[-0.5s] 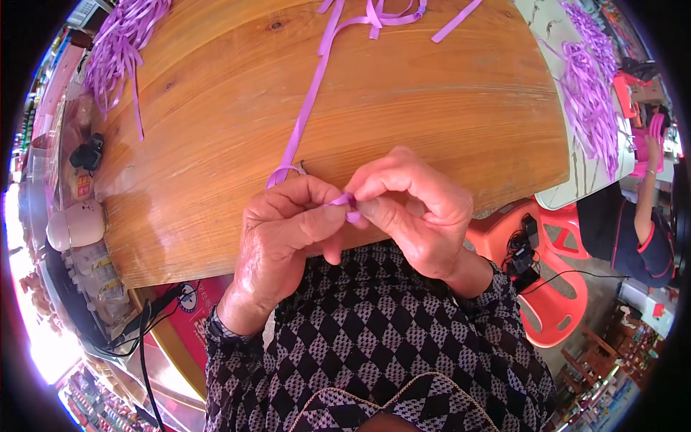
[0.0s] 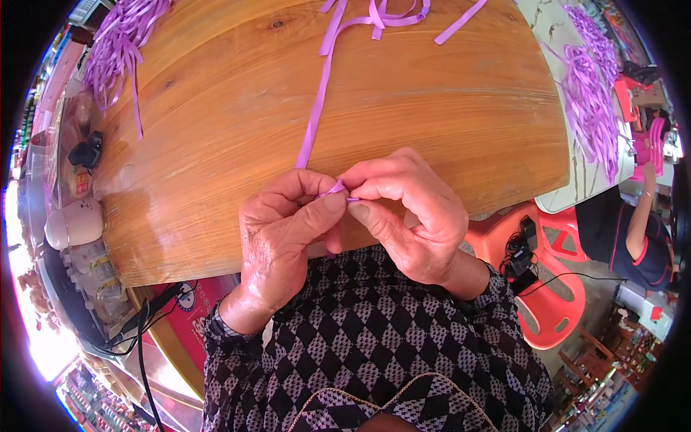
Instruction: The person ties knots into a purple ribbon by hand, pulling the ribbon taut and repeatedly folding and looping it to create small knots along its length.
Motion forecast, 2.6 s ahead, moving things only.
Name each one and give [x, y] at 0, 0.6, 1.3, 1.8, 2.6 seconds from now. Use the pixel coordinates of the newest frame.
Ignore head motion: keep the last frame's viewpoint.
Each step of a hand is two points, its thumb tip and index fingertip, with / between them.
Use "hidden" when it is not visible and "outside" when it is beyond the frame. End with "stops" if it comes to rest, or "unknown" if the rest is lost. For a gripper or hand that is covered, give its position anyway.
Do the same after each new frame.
long purple ribbon: [308, 146] [329, 138] [331, 154] [359, 164] [361, 150]
left hand: [336, 191]/[337, 194] [348, 219]/[349, 173] [357, 234]/[348, 195] [356, 218]/[357, 207] [356, 215]/[359, 193]
right hand: [356, 205]/[359, 189] [384, 196]/[389, 194] [389, 216]/[392, 210] [398, 210]/[399, 203] [393, 198]/[395, 195]

